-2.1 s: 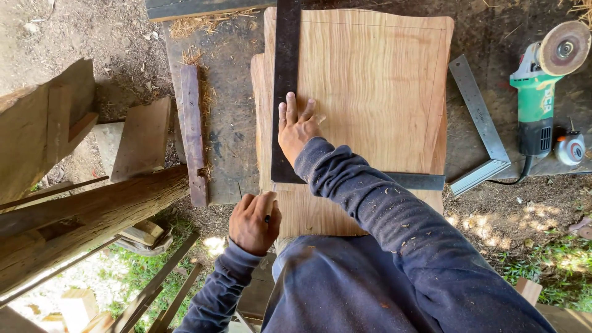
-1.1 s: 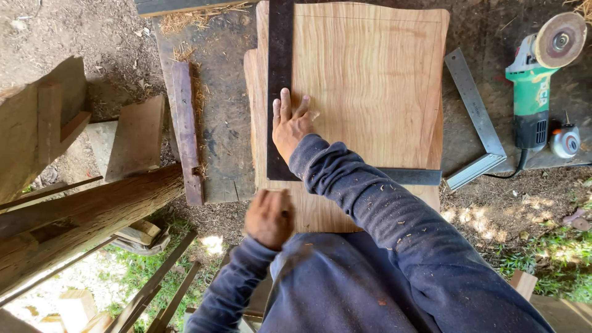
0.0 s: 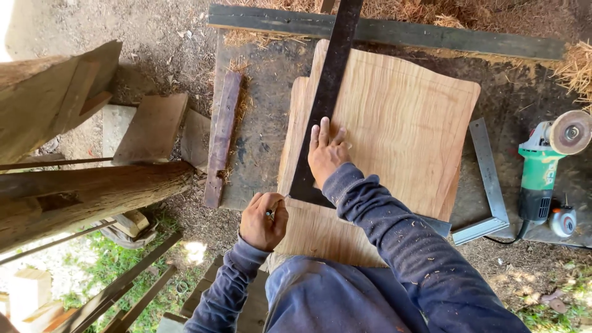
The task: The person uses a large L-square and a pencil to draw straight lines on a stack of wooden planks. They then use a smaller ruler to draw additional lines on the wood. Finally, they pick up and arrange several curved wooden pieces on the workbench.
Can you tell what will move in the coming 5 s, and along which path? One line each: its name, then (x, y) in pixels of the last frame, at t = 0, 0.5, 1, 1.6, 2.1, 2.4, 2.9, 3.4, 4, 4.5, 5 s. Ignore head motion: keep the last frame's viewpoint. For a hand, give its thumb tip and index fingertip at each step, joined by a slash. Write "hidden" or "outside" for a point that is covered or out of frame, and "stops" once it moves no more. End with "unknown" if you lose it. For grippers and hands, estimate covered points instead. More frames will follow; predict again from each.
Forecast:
large black L-square: (326, 100) (325, 102) (326, 99) (331, 104) (331, 104) (330, 101) (337, 100) (344, 103) (355, 123) (420, 147) (411, 187)
white pen-like pencil: (275, 207) (277, 202) (277, 204) (280, 190) (279, 196) (278, 195) (300, 214) (279, 211) (305, 191) (328, 210) (314, 212)
left hand: (281, 204)/(281, 197) (282, 201)/(283, 195) (282, 203)/(282, 198) (287, 189)/(288, 183) (285, 195)/(285, 190) (285, 193)/(284, 188) (304, 214)/(306, 206) (286, 205)/(288, 199) (315, 216)/(317, 194) (335, 240)/(337, 217) (316, 244)/(319, 231)
right hand: (325, 159)/(317, 123) (326, 163)/(318, 124) (323, 170)/(318, 122) (321, 177)/(317, 125) (323, 165)/(317, 126) (321, 165)/(315, 124) (321, 164)/(315, 120) (320, 176)/(316, 120) (405, 217)/(430, 197) (399, 280)/(409, 264) (410, 283)/(404, 258)

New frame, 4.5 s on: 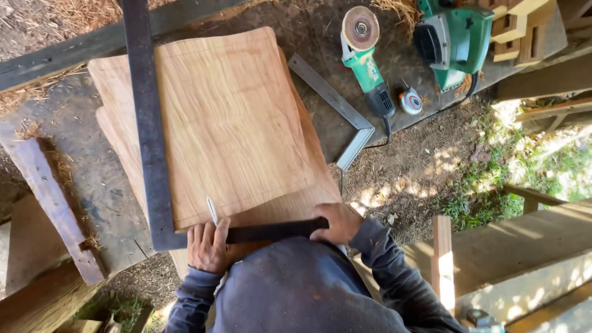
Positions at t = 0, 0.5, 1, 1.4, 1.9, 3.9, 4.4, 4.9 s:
large black L-square: (151, 134) (95, 186) (42, 294) (66, 222) (93, 178) (217, 211) (217, 211) hidden
white pen-like pencil: (215, 216) (194, 226) outside hidden hidden (168, 150) (157, 191) (174, 189)
small steel try square ruler: (334, 96) (334, 96) (334, 96) (334, 96) (334, 96) (334, 96) (314, 105) (308, 111)
left hand: (239, 237)/(226, 216) (215, 253)/(207, 241) outside/(15, 316) (61, 301)/(69, 307) (112, 261)/(123, 257) (211, 161)/(189, 148) (186, 200)/(181, 177) (210, 190)/(212, 177)
right hand: (312, 238)/(317, 219) (310, 238)/(303, 217) (308, 268)/(291, 256) (302, 267)/(301, 253) (297, 254)/(296, 238) outside (334, 153)/(355, 128) (342, 150)/(347, 141)

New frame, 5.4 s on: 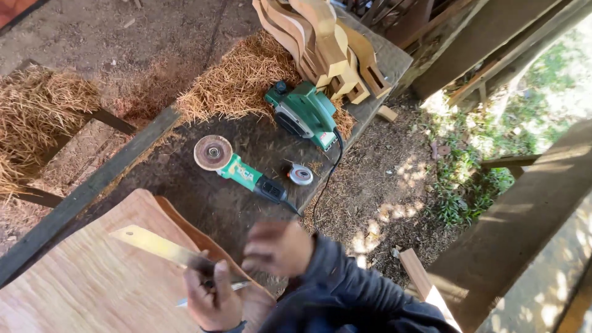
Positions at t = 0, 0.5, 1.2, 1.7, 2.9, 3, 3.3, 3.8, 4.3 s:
white pen-like pencil: (213, 294) (237, 116) (275, 66) (276, 65) (276, 71) (275, 72) (272, 62) (290, 75) (289, 74)
small steel try square ruler: (166, 250) (276, 118) (294, 91) (295, 89) (294, 96) (292, 96) (293, 81) (312, 92) (309, 93)
curved wooden leg piece: (326, 37) (326, 37) (322, 34) (322, 35) (322, 39) (326, 35) (333, 47) (322, 35) (325, 35)
left hand: (222, 262)/(207, 252) (267, 140)/(253, 111) (279, 98)/(279, 77) (282, 98)/(281, 77) (279, 101)/(278, 82) (279, 104)/(278, 83) (284, 98)/(281, 74) (299, 106)/(296, 83) (297, 106)/(293, 85)
right hand: (247, 256)/(251, 242) (332, 90)/(356, 63) (340, 88)/(359, 67) (340, 91)/(358, 69) (343, 92)/(361, 71) (346, 88)/(368, 60) (356, 89)/(369, 70) (366, 86)/(362, 77) (365, 85)/(361, 76)

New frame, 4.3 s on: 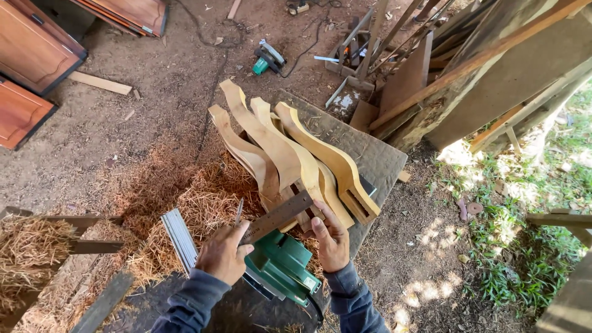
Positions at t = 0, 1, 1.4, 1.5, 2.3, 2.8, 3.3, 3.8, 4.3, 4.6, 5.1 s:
white pen-like pencil: (239, 215) (238, 213) (210, 271) (206, 297) outside outside outside outside outside outside outside
small steel try square ruler: (266, 224) (264, 221) (246, 258) (237, 279) outside outside outside outside outside outside outside
curved wooden leg piece: (279, 153) (276, 151) (282, 158) (271, 162) hidden hidden hidden hidden hidden hidden hidden
left hand: (249, 248)/(246, 223) (247, 245)/(244, 221) (243, 297)/(224, 282) (244, 322)/(224, 312) outside outside outside outside outside outside outside
right hand: (316, 220)/(315, 202) (313, 217)/(312, 198) (314, 216)/(311, 202) (311, 216)/(312, 199) outside outside outside outside outside outside outside

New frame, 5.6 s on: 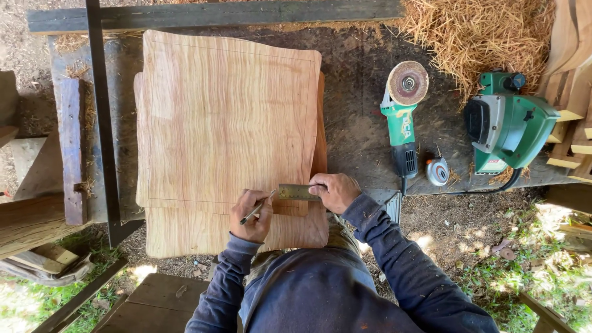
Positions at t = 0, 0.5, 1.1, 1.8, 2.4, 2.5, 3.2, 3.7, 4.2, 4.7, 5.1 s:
white pen-like pencil: (258, 207) (259, 206) (266, 89) (283, 138) (281, 168) (279, 168) (281, 162) (272, 164) (187, 258) (168, 262) (166, 260)
small steel try square ruler: (318, 192) (317, 192) (332, 209) (343, 175) (332, 160) (332, 161) (332, 161) (332, 160) (322, 141) (329, 149) (322, 152)
light wooden board with wavy edges: (228, 127) (228, 127) (222, 131) (225, 182) (227, 173) (225, 173) (226, 175) (226, 175) (218, 175) (215, 176) (213, 177)
left hand: (268, 200)/(266, 196) (268, 202)/(269, 196) (274, 94)/(271, 74) (283, 142)/(291, 125) (288, 167)/(292, 157) (289, 167)/(291, 154) (289, 157)/(290, 149) (280, 156)/(280, 148) (204, 238)/(180, 247) (180, 235)/(163, 245) (172, 239)/(157, 248)
right hand: (308, 190)/(312, 187) (308, 189)/(312, 186) (326, 206)/(328, 200) (336, 169)/(339, 166) (324, 153)/(328, 154) (324, 154)/(328, 154) (325, 155)/(329, 154) (326, 155)/(330, 155) (318, 141)/(318, 137) (328, 145)/(331, 145) (321, 149)/(318, 141)

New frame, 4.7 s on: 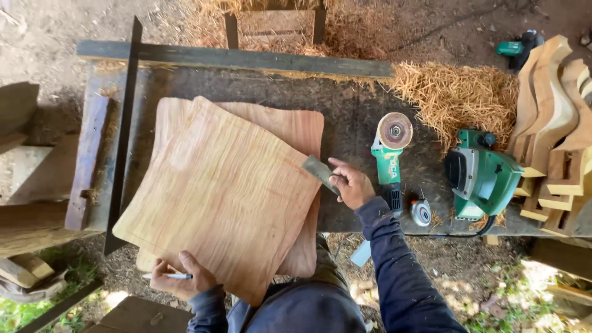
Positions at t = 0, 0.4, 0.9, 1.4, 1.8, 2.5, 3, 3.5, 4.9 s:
white pen-like pencil: (169, 276) (166, 274) (121, 227) (170, 249) (211, 267) (170, 276) (174, 273) (172, 273) (182, 249)
small steel try square ruler: (331, 180) (324, 184) (308, 201) (265, 257) (257, 269) (228, 258) (230, 255) (230, 255) (251, 249)
light wooden board with wavy edges: (225, 196) (222, 198) (226, 196) (258, 172) stops
left hand: (185, 250)/(167, 258) (175, 253)/(160, 261) (138, 212)/(130, 215) (233, 282)/(231, 274) (220, 281)/(216, 270) (184, 268)/(173, 267) (187, 267)/(177, 264) (188, 267)/(175, 262) (193, 248)/(192, 246)
right hand: (331, 177)/(333, 177) (324, 181)/(322, 173) (306, 197)/(308, 199) (273, 247)/(277, 244) (274, 276)/(260, 256) (258, 266)/(242, 248) (262, 264)/(245, 246) (263, 262)/(245, 245) (269, 261)/(251, 243)

